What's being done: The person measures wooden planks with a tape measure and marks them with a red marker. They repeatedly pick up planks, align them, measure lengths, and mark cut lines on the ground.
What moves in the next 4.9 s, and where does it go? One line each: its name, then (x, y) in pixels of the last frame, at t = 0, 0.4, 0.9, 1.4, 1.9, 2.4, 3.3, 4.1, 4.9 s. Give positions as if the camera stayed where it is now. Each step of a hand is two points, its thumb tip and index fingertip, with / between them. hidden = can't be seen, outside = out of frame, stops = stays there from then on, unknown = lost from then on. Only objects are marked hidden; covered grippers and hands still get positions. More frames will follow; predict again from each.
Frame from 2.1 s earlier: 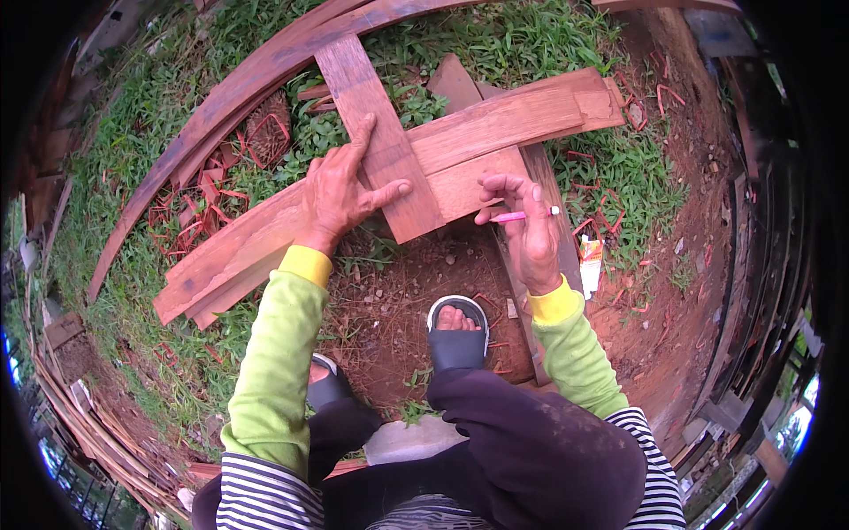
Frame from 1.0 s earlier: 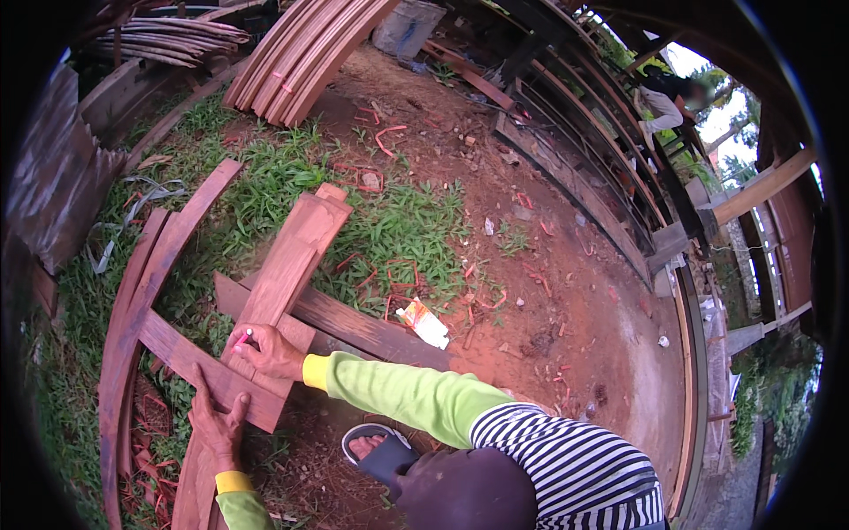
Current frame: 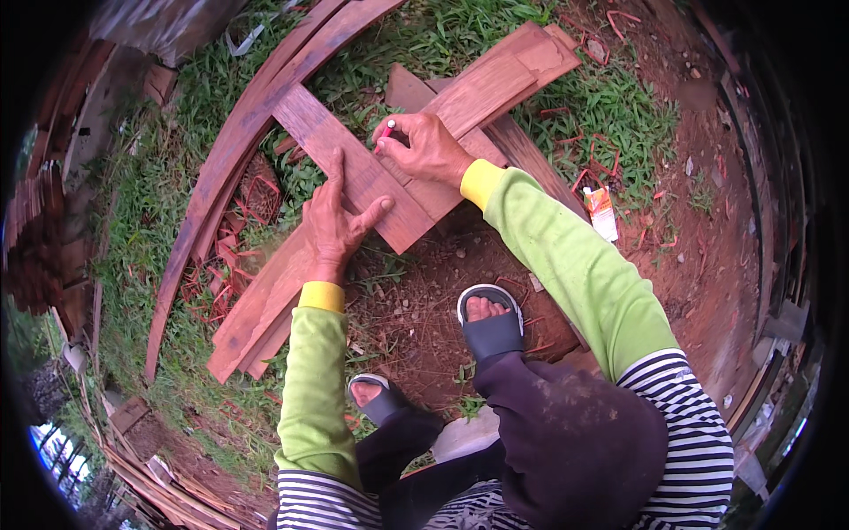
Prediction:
pink marker with white tip: (386, 132) (382, 133) (400, 154) (399, 146) (382, 140) (402, 161) (425, 166) (529, 175) hidden
L-shaped wooden try square: (375, 195) (374, 196) (377, 194) (378, 194) (376, 195) (374, 196) (375, 192) (383, 205) (569, 177)
reddish wooden plank: (356, 193) (356, 193) (356, 193) (356, 193) (356, 193) (356, 193) (356, 193) (345, 209) (302, 316)
left hand: (395, 204)/(336, 150) (392, 205)/(334, 153) (393, 205)/(333, 152) (392, 205)/(333, 151) (392, 205)/(334, 153) (392, 205)/(333, 152) (392, 204)/(336, 151) (352, 240)/(305, 203) (276, 372)/(247, 327)
right hand: (379, 139)/(379, 140) (377, 142)/(375, 142) (394, 163)/(398, 161) (391, 155)/(391, 154) (377, 142)/(373, 142) (399, 166)/(402, 166) (424, 166)/(426, 169) (508, 147)/(506, 163) (626, 222)/(612, 227)

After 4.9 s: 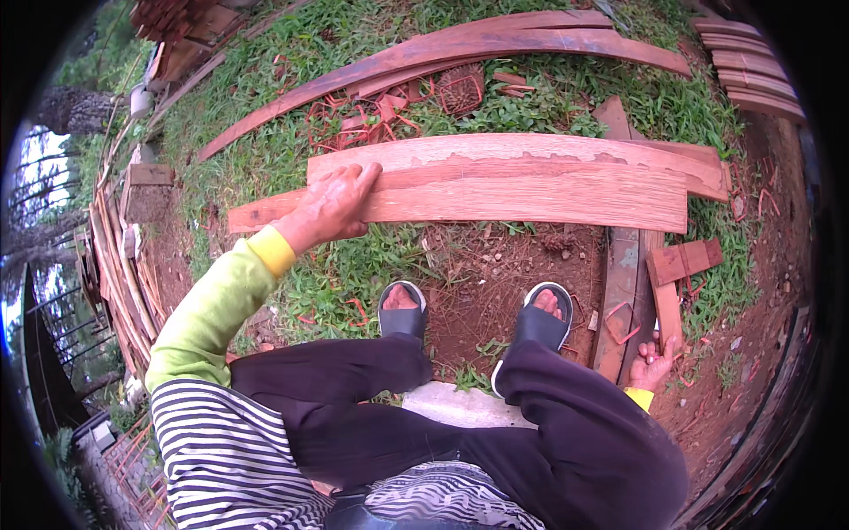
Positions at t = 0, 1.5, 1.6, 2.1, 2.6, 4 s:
pink marker with white tip: hidden (633, 358) (632, 368) (629, 365) (629, 363) (636, 155)
L-shaped wooden try square: (667, 272) (662, 277) (665, 282) (662, 279) (662, 277) (717, 268)
reddish wooden plank: (431, 196) (363, 255) stops
light plank with wavy stain: (484, 150) (514, 155) (535, 156) (531, 156) (510, 156) (575, 83)
left hand: (359, 222)/(374, 167) (322, 181)/(332, 156) (391, 152)/(398, 124) (428, 184)/(424, 129) (408, 188)/(410, 134) outside
right hand: (676, 337)/(665, 333) (661, 341)/(649, 340) (657, 344)/(646, 344) (655, 342)/(643, 343) (657, 342)/(643, 341) (638, 149)/(648, 148)

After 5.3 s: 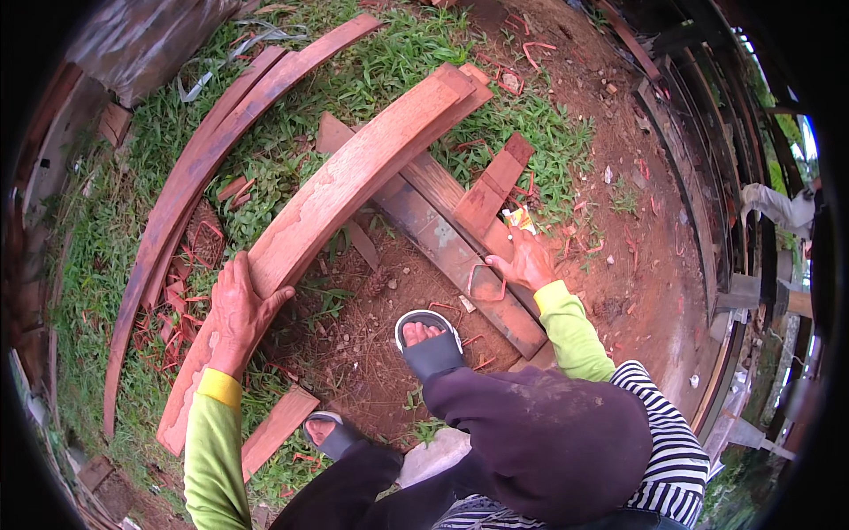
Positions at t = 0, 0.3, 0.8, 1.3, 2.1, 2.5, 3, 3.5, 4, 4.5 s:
pink marker with white tip: (512, 236) (510, 233) (535, 222) (369, 211) (383, 234) (388, 247) (387, 235) stops
L-shaped wooden try square: (483, 208) (485, 209) (506, 187) (318, 231) (320, 232) (323, 241) (322, 228) stops
light plank with wavy stain: (312, 219) (298, 230) (295, 246) (293, 247) (294, 229) stops
left hand: (290, 292)/(244, 252) (286, 297)/(246, 263) (287, 294)/(247, 258) (303, 252)/(260, 223) (323, 254)/(287, 211) (316, 249)/(280, 210) stops
right hand: (490, 259)/(515, 227) (491, 260)/(507, 223) (514, 250)/(531, 207) (399, 229)/(358, 198) (354, 229)/(360, 247) (357, 246)/(370, 257) (357, 235)/(364, 244) (354, 235)/(354, 245) (353, 238)/(357, 246) (354, 237)/(363, 246)

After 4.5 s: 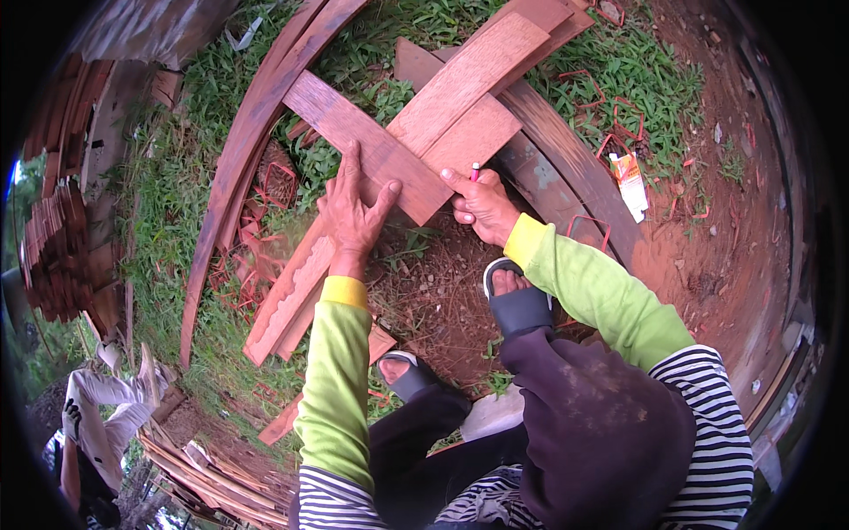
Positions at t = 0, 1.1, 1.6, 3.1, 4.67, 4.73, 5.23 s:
pink marker with white tip: (475, 174) (474, 173) (477, 176) (542, 124) (406, 128) (410, 128) (422, 119)
right hand: (442, 172)/(452, 181) (444, 169)/(463, 183) (452, 170)/(457, 188) (528, 114)/(523, 141) (402, 132)/(394, 129) (407, 137)/(398, 133) (413, 130)/(409, 130)

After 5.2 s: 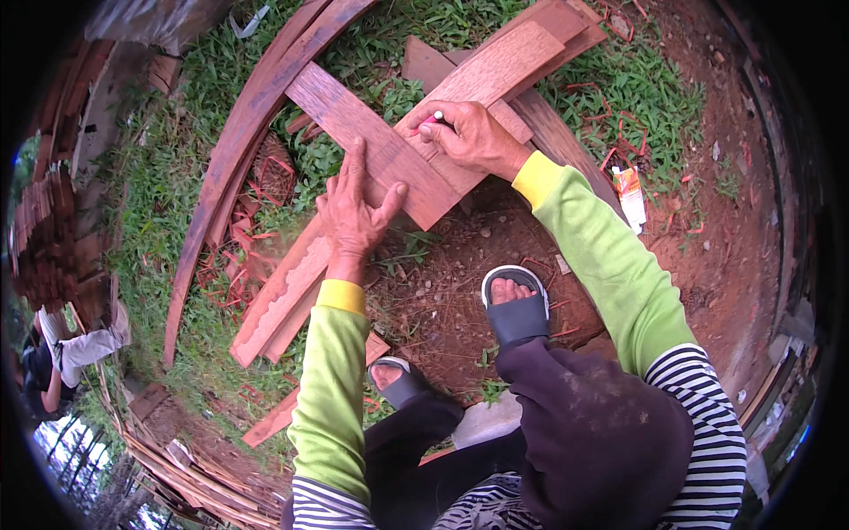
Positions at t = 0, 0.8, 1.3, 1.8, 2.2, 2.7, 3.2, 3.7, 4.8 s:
pink marker with white tip: (431, 121) (427, 134) (553, 116) (527, 149) (667, 217) (619, 291) (618, 285) (619, 280) hidden
L-shaped wooden try square: (401, 168) (401, 167) (407, 166) (412, 167) (586, 139) (589, 187) (590, 181) stops
light plank with wavy stain: (374, 164) (374, 164) (374, 164) (374, 164) (380, 173) (340, 211) (316, 182) (312, 184) (314, 277)
left hand: (404, 191)/(357, 141) (405, 191)/(358, 141) (405, 188)/(361, 139) (402, 187)/(350, 140) (369, 224)/(322, 189) (311, 257)/(299, 236) (313, 210)/(288, 191) (331, 195)/(318, 151) (340, 293)/(324, 224)
right hand: (422, 131)/(417, 130) (417, 143)/(416, 139) (535, 117)/(536, 126) (504, 133)/(511, 144) (667, 189)/(658, 182) (625, 251)/(607, 250) (623, 246)/(606, 251) (626, 244)/(609, 250) (626, 235)/(612, 239)

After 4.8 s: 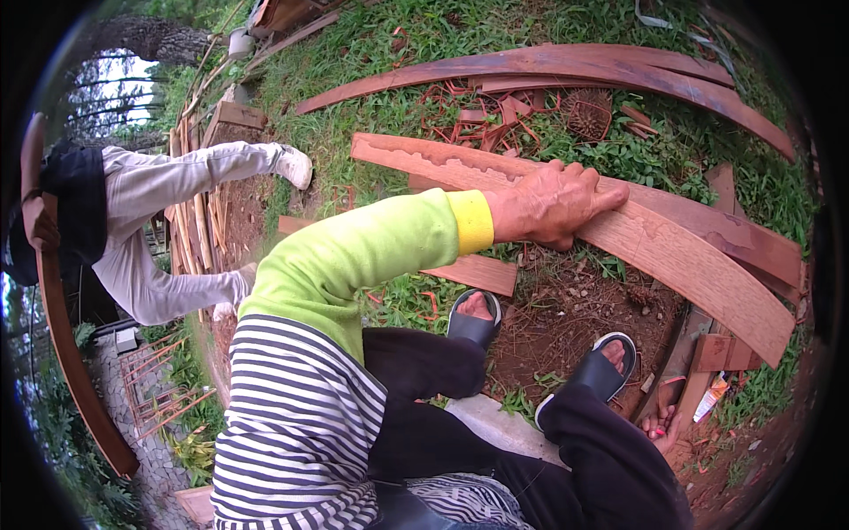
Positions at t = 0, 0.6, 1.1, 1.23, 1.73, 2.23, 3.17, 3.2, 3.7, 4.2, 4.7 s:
pink marker with white tip: hidden hidden hidden hidden (657, 437) (646, 437) (747, 274) (751, 255) (714, 239) (708, 304) (700, 394)
light plank with wavy stain: (564, 201) (451, 240) (389, 252) (392, 256) (425, 260) stops
darker reddish-brown plank: (637, 208) (637, 208) (637, 208) (637, 208) (637, 208) (637, 207) (645, 166) (646, 163) (612, 118) (439, 44) (649, 171)
left hand: (561, 230)/(619, 190) (451, 244)/(485, 221) (370, 267)/(384, 229) (374, 271)/(388, 234) (395, 188)/(411, 161) (543, 218)/(557, 162) (502, 124)/(519, 90) (500, 114)/(516, 80) outside outside (597, 204)/(612, 153)
right hand: (681, 415)/(672, 407) (687, 400)/(678, 393) (691, 409)/(681, 401) (689, 409)/(680, 400) (682, 425)/(669, 418) (676, 423)/(663, 418) (738, 270)/(765, 242) (740, 258)/(763, 231) (716, 241)/(735, 243) (703, 278)/(707, 266) (697, 380)/(706, 386)

